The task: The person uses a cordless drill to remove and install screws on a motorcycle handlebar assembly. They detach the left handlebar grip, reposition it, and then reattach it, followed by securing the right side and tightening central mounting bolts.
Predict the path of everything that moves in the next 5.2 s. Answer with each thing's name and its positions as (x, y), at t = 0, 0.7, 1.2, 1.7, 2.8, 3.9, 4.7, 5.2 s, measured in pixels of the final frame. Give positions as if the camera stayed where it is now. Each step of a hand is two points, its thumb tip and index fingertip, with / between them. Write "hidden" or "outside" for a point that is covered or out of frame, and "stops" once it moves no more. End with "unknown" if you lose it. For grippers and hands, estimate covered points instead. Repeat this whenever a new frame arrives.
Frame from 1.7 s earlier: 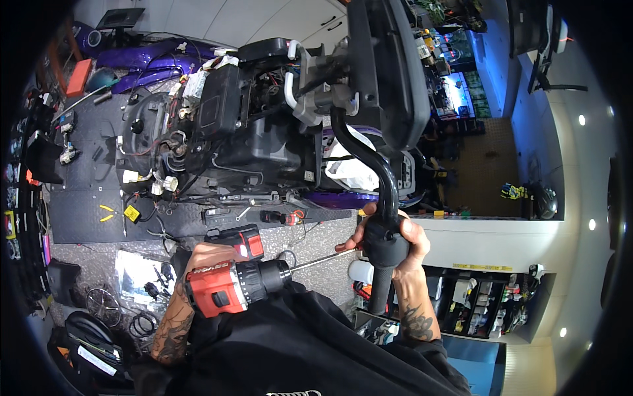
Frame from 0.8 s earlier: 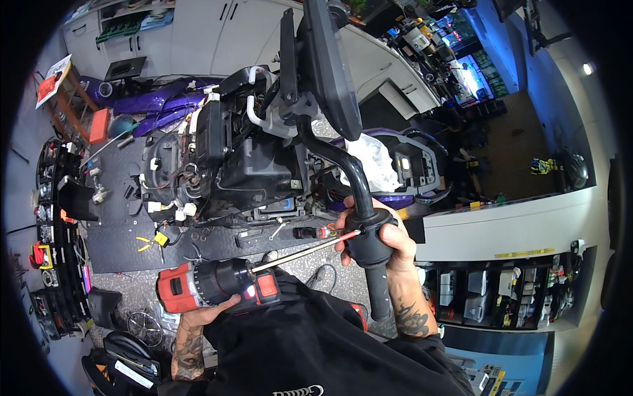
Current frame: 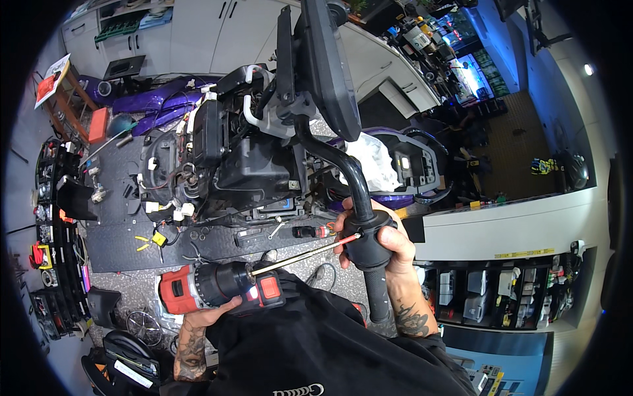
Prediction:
red and black cordless drill: (210, 285) (211, 283) (121, 299) (130, 262) (128, 262) hidden hidden hidden
black handlebar with display: (321, 79) (323, 86) (332, 78) (463, 96) (450, 92) (336, 83) (348, 79) (328, 77)
left hand: (235, 296)/(231, 285) (226, 304)/(239, 303) (122, 296)/(116, 284) (109, 265)/(118, 257) (110, 257)/(110, 259) (307, 201)/(349, 192) (321, 212)/(339, 193) (261, 277)/(228, 239)
right hand: (385, 232)/(343, 202) (380, 235)/(340, 203) (385, 291)/(367, 268) (462, 229)/(461, 234) (422, 303)/(422, 299) (346, 288)/(352, 277) (329, 308)/(334, 286) (386, 167)/(382, 156)

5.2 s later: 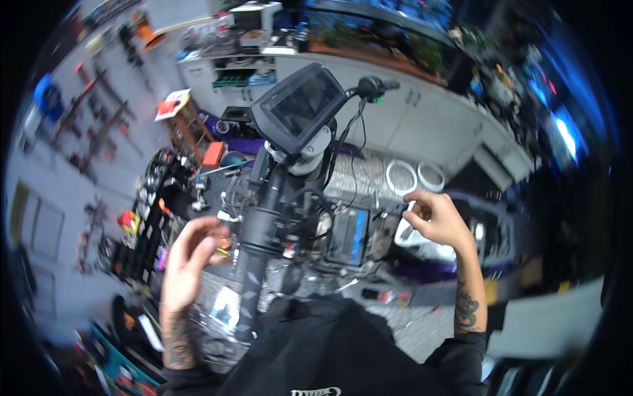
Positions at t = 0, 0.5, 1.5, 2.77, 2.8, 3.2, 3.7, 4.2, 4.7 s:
black handlebar with display: (299, 124) (298, 128) (293, 124) (301, 127) (298, 127) (301, 127) (302, 128) (301, 127) (321, 129)
left hand: (219, 247)/(217, 221) (255, 290)/(233, 292) (305, 283)/(287, 292) (301, 289)/(287, 306) (301, 291)/(287, 308) (288, 290)/(273, 308) (305, 283)/(291, 302) (308, 278)/(292, 290) (309, 274)/(291, 279)
right hand: (406, 214)/(406, 202) (368, 86)/(358, 69) (340, 66)/(329, 56) (339, 72)/(333, 61) (340, 72)/(335, 63) (343, 75)/(341, 70) (340, 70)/(333, 56) (334, 67)/(329, 48) (329, 108)/(316, 112)

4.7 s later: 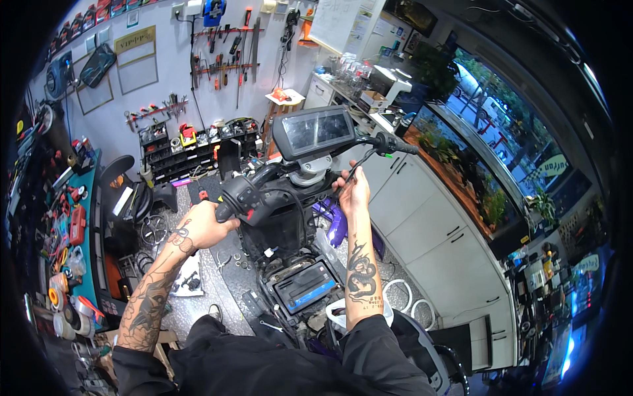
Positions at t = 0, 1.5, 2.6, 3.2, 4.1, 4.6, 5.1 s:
black handlebar with display: (315, 142) (362, 192) (343, 181) (311, 132) stops
black switch cable: (354, 170) (347, 151) (309, 159) (321, 154) (326, 155) (332, 166) (336, 170)
left hand: (234, 227)/(225, 223) (346, 160)/(354, 162) (301, 172)/(303, 172) (314, 166)/(312, 164) (313, 173)/(311, 170) (313, 182)/(315, 180) (311, 184)/(324, 183)
right hand: (359, 166)/(349, 162) (357, 164)/(354, 168) (265, 282)/(285, 294) (371, 200)/(369, 207) (343, 148)/(337, 152) (359, 173)/(353, 169) (360, 177)/(351, 168)

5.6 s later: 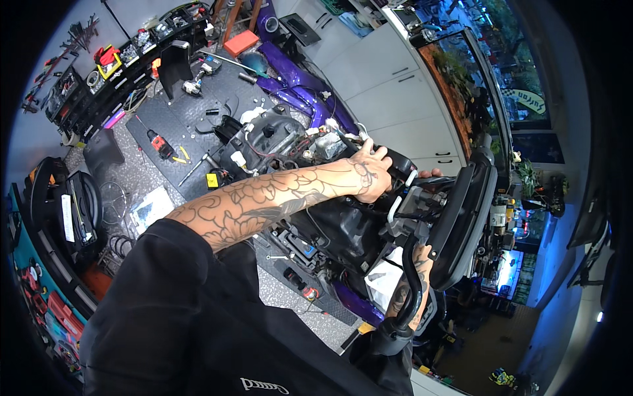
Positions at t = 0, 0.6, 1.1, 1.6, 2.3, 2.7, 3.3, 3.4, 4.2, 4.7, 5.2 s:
black handlebar with display: (458, 228) (458, 228) (458, 228) (454, 229) (449, 222) (441, 224) (448, 217) (451, 220) (455, 230) (450, 222) (451, 224)
black switch cable: (420, 182) (370, 172) (356, 165) stops
black switch cable: hidden hidden hidden hidden (357, 271) (339, 250) (382, 208) (383, 206) (373, 210) (363, 210) (316, 230)
left hand: (369, 188)/(381, 188) (341, 173)/(339, 167) (356, 212)/(359, 207) (358, 189)/(371, 173) (373, 300)/(403, 290) (345, 280)/(347, 267) (385, 181)/(395, 179) (383, 176)/(393, 173) (360, 198)/(367, 181) (355, 196)/(374, 180) (316, 161)/(316, 150)
right hand: (439, 201)/(433, 183) (449, 238)/(451, 223) (411, 336)/(412, 322) (397, 346)/(408, 321) (370, 346)/(397, 312) (362, 338)/(398, 305) (366, 339)/(393, 310) (368, 342)/(394, 312) (368, 352)/(385, 321) (365, 347)/(394, 322) (362, 349)/(390, 323)

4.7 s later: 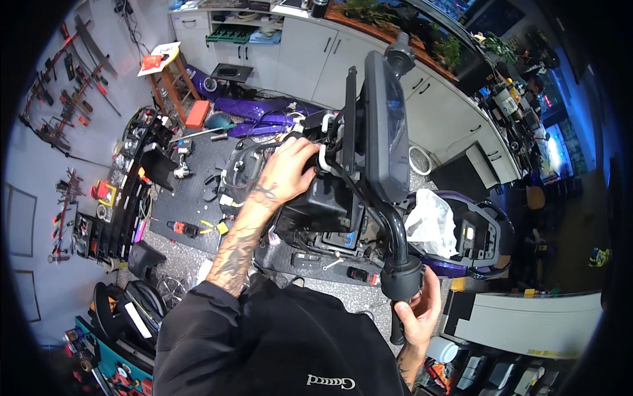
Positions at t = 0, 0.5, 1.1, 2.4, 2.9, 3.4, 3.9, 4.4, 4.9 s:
red and black cordless drill: (184, 229) (184, 229) (184, 229) (184, 229) (184, 229) (184, 229) (170, 222) (110, 158) (98, 145)
black handlebar with display: (381, 134) (380, 136) (372, 146) (382, 129) stops
black switch cable: (344, 178) (314, 219) stops
left hand: (315, 171)/(320, 149) (264, 165)/(260, 158) (274, 205)/(267, 201) (230, 317)/(230, 316) (190, 312)/(194, 311) (176, 235)/(178, 241) (172, 226)/(169, 229) (120, 150)/(126, 160) (124, 117)/(131, 130)
right hand: (397, 305)/(425, 266) (395, 308)/(421, 269) (388, 305)/(416, 264) (327, 275)/(323, 271) (320, 267)/(317, 264) (279, 289)/(278, 291) (162, 259)/(167, 257) (114, 182)/(126, 154) (100, 176)/(127, 154)

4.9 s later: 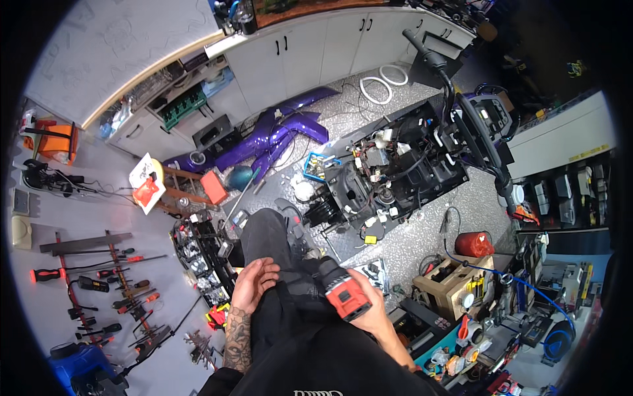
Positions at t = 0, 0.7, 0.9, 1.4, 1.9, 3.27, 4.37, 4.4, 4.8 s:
red and black cordless drill: (342, 291) (378, 312) (375, 313) (381, 298) (394, 242) (391, 217) (392, 215) (392, 215) (382, 217)
left hand: (257, 260)/(270, 260) (264, 241)/(265, 245) (267, 260)/(266, 262) (274, 247)/(272, 250) (411, 179)/(414, 188) (422, 182)/(421, 195) (415, 182)/(418, 193) (415, 183)/(417, 194) (418, 173)/(425, 180)
right hand: (336, 305)/(348, 269) (358, 314)/(381, 300) (354, 318)/(378, 303) (360, 301)/(383, 287) (370, 237)/(402, 239) (367, 211)/(390, 222) (377, 224)/(401, 217) (376, 224)/(400, 217) (365, 221)/(394, 219)

